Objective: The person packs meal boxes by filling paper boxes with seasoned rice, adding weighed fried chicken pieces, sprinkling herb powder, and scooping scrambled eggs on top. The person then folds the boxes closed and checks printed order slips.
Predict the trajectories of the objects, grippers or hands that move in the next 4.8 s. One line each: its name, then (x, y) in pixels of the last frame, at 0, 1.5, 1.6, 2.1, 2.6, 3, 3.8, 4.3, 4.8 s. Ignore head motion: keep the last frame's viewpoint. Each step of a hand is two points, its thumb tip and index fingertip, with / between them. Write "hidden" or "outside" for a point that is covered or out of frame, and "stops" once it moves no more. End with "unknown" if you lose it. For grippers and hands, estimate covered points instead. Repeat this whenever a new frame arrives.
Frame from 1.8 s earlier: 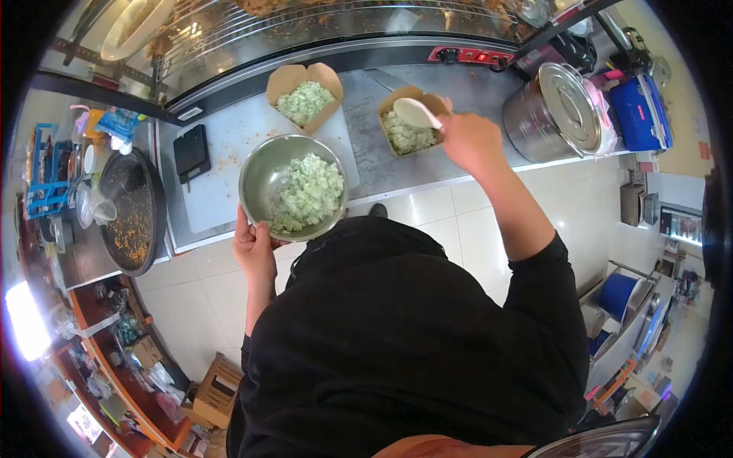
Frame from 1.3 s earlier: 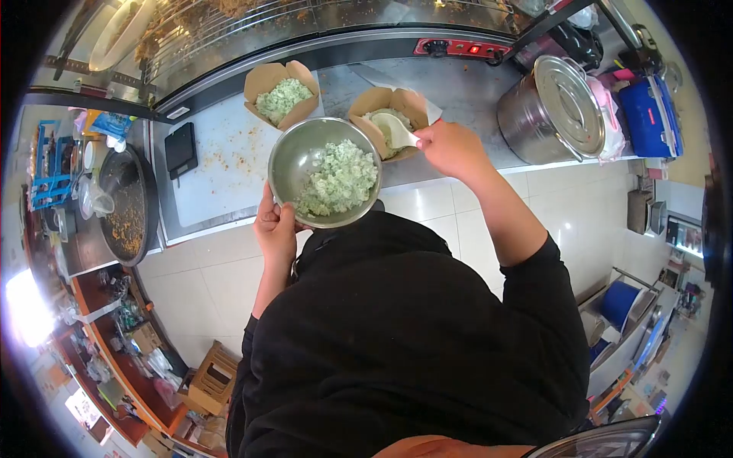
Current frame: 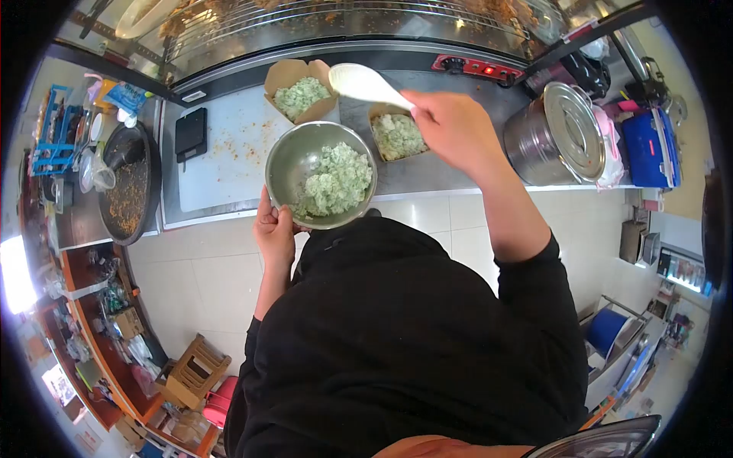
steel bowl of rice: (321, 175) (249, 157) (249, 157) (248, 164) (292, 185) (321, 181) (309, 181) (268, 196) (240, 180)
white rice paddle: (372, 87) (316, 78) (304, 79) (336, 90) (399, 131) (401, 134) (395, 125) (386, 119) (283, 94)
brown paper meal box: (399, 132) (399, 132) (399, 132) (399, 132) (394, 129) (388, 129) (383, 131) (389, 138) (387, 140)
left hand: (286, 206)/(269, 185) (220, 189)/(210, 174) (220, 189)/(209, 175) (224, 198)/(210, 183) (256, 211)/(242, 192) (285, 206)/(269, 186) (276, 212)/(258, 194) (236, 223)/(222, 207) (210, 208)/(200, 194)
right hand: (420, 112)/(404, 101) (351, 85)/(346, 83) (340, 89)/(331, 83) (387, 115)/(379, 103) (433, 143)/(425, 139) (434, 148)/(425, 141) (424, 132)/(425, 130) (418, 126)/(417, 123) (307, 93)/(308, 89)

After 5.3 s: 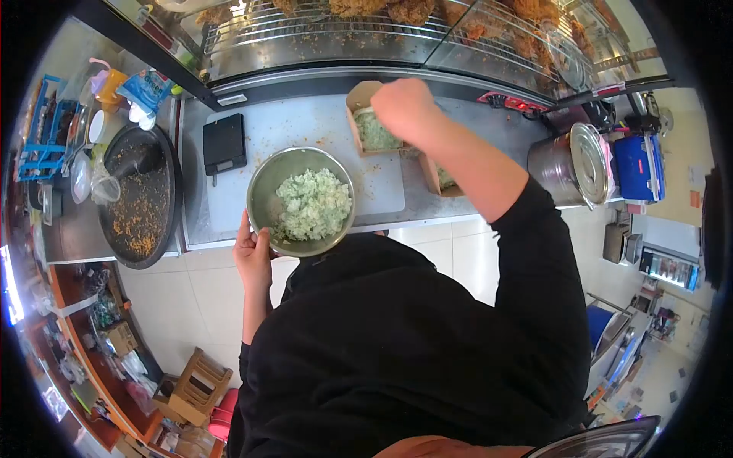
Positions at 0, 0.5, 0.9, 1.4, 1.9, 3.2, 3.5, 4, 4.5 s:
steel bowl of rice: (300, 202) (302, 199) (302, 197) (304, 195) (310, 196) (324, 214) (389, 180) (545, 141) (534, 151)
white rice paddle: (365, 111) (387, 109) (389, 126) (422, 125) (350, 187) (486, 168) (490, 180) (603, 181) (546, 158)
brown paper meal box: (376, 120) (383, 126) stops
left hand: (265, 230)/(249, 210) (266, 225)/(249, 206) (270, 225)/(252, 206) (277, 229)/(254, 209) (291, 233)/(266, 214) (288, 265)/(258, 237) (347, 240)/(315, 196) (526, 146)/(526, 116) (525, 156)/(520, 131)
right hand: (393, 112)/(392, 111) (418, 109)/(413, 106) (421, 130)/(417, 125) (458, 121)/(446, 115) (392, 200)/(381, 191) (521, 192)/(513, 180) (514, 186)/(505, 181) (620, 188)/(623, 178) (606, 252)/(609, 241)

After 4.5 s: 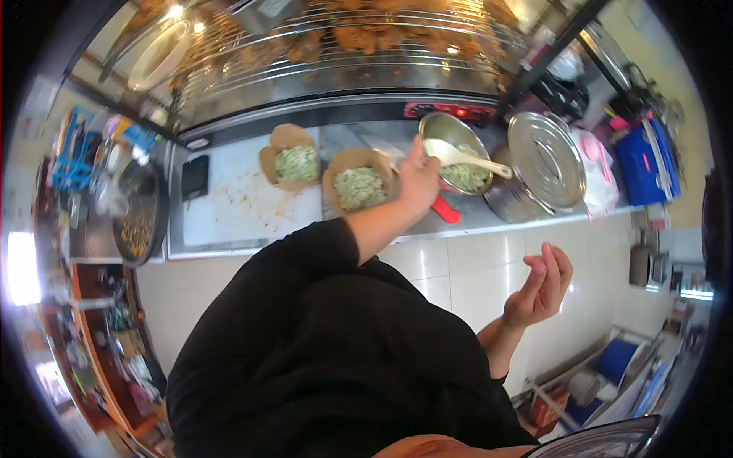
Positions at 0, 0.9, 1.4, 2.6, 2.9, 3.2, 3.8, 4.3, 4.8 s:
steel bowl of rice: (456, 155) (443, 146) stops
white rice paddle: (464, 158) (445, 161) stops
translucent plastic bowl: (160, 55) (160, 55) (152, 67) (181, 172) (218, 190) (178, 198) (178, 198) (221, 188) (220, 179)
black digital kitchen scale: (196, 176) (196, 176) (196, 176) (196, 176) (196, 176) (196, 176) (196, 176) (198, 178) (213, 194)
fried chicken pieces: hidden (141, 73) (129, 83) (178, 186) (217, 196) (179, 202) (208, 198) (228, 195) (227, 185)
left hand: (436, 160)/(429, 134) (157, 196)/(165, 192) (115, 216)/(111, 217) (116, 204)/(116, 204) (134, 197)/(133, 198) (155, 216)/(149, 216) (175, 250)/(172, 245) (184, 189)/(171, 172) (187, 195)/(186, 182)
right hand: (542, 262)/(545, 245) (279, 198)/(270, 194) (131, 130)/(118, 120) (194, 211)/(184, 209) (233, 222)/(229, 217) (164, 219)/(163, 214) (164, 191)/(176, 156) (229, 176)/(238, 160) (237, 180)/(239, 168)

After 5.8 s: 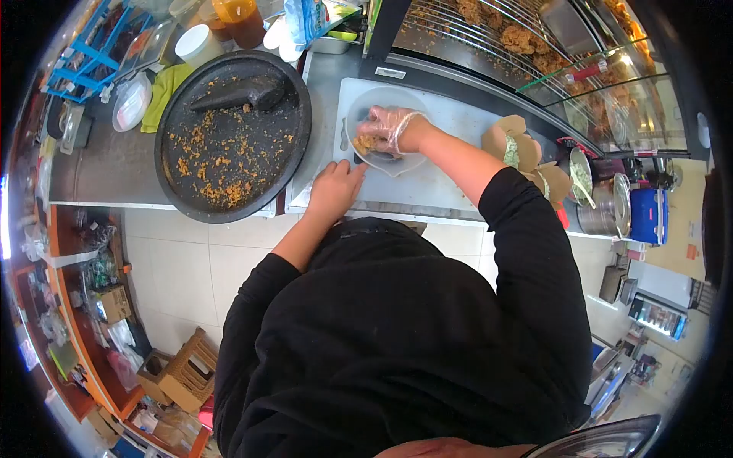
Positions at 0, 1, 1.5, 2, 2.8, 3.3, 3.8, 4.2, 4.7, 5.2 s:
fried chicken pieces: (373, 137) (396, 136) (452, 145) (452, 145) (451, 148) (446, 152) (446, 144) (473, 129) (403, 109) (389, 117)
left hand: (361, 180)/(364, 166) (357, 174)/(359, 163) (356, 174)/(353, 169) (359, 170)/(359, 164) (335, 185)/(337, 176) (323, 189)/(327, 179) (320, 191)/(324, 181) (314, 194)/(319, 184) (314, 200)/(317, 189) (314, 203)/(317, 193)
right hand: (378, 146)/(361, 133) (399, 150)/(393, 131) (368, 155)/(356, 138) (370, 118)/(367, 107) (456, 150)/(461, 142) (462, 152)/(469, 136) (441, 143)/(452, 137) (471, 112)/(464, 112) (395, 109)/(397, 106) (379, 126)/(383, 118)

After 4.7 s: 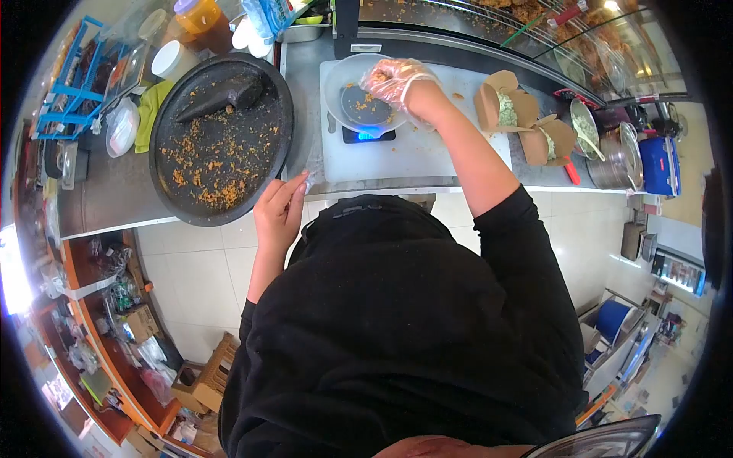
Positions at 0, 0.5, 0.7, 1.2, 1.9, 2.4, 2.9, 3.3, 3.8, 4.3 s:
fried chicken pieces: (381, 80) (369, 91) (367, 95) (369, 103) (369, 103) (369, 103) (350, 98) (357, 86) (505, 105) (506, 110)
left hand: (303, 187)/(304, 174) (303, 189)/(304, 178) (305, 189)/(306, 178) (303, 186)/(306, 173) (305, 178)/(308, 166) (302, 178)/(305, 165) (292, 178)/(293, 165) (288, 177)/(289, 164) (310, 165)/(315, 154) (330, 164)/(335, 153)
right hand: (373, 82)/(376, 79) (360, 102)/(363, 93) (356, 105)/(363, 94) (399, 63)/(397, 53) (449, 120)/(451, 114) (386, 89)/(384, 76) (352, 116)/(340, 95) (356, 100)/(349, 86) (505, 110)/(499, 90) (521, 89)/(512, 76)

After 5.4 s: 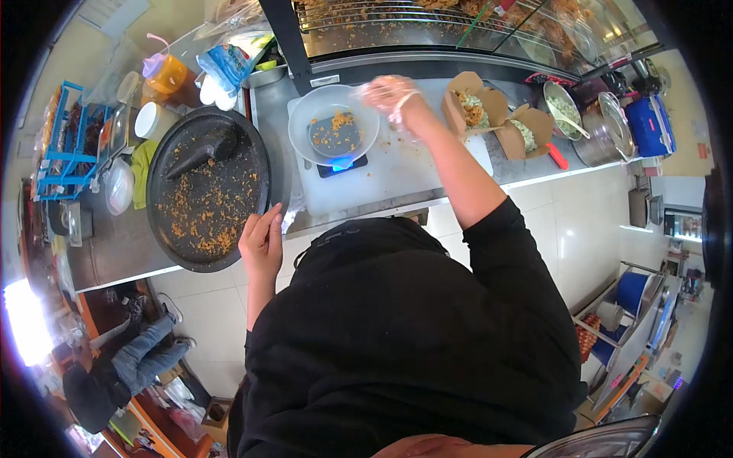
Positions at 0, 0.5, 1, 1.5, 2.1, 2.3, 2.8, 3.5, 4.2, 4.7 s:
translucent plastic bowl: (333, 126) (333, 126) (333, 126) (333, 126) (333, 126) (334, 127) (371, 124) (519, 142) (495, 127) (483, 116)
fried chicken pieces: (376, 96) (331, 133) (331, 133) (331, 133) (331, 133) (329, 134) (368, 125) (510, 146) (530, 111) (554, 138)
left hand: (278, 217)/(278, 206) (272, 220)/(272, 209) (274, 217)/(273, 207) (271, 219)/(270, 208) (290, 191)/(284, 179) (311, 159)/(292, 157) (346, 156)/(329, 141) (511, 156)/(491, 142) (491, 155)/(464, 145) (477, 153)/(450, 140)
right hand: (367, 97)/(366, 100) (378, 81)/(376, 74) (397, 125)/(398, 119) (355, 102)/(348, 95) (405, 142)/(403, 135) (396, 130)/(401, 122) (396, 149)/(391, 109) (504, 161)/(497, 130) (523, 115)/(518, 105) (554, 99)/(546, 93)

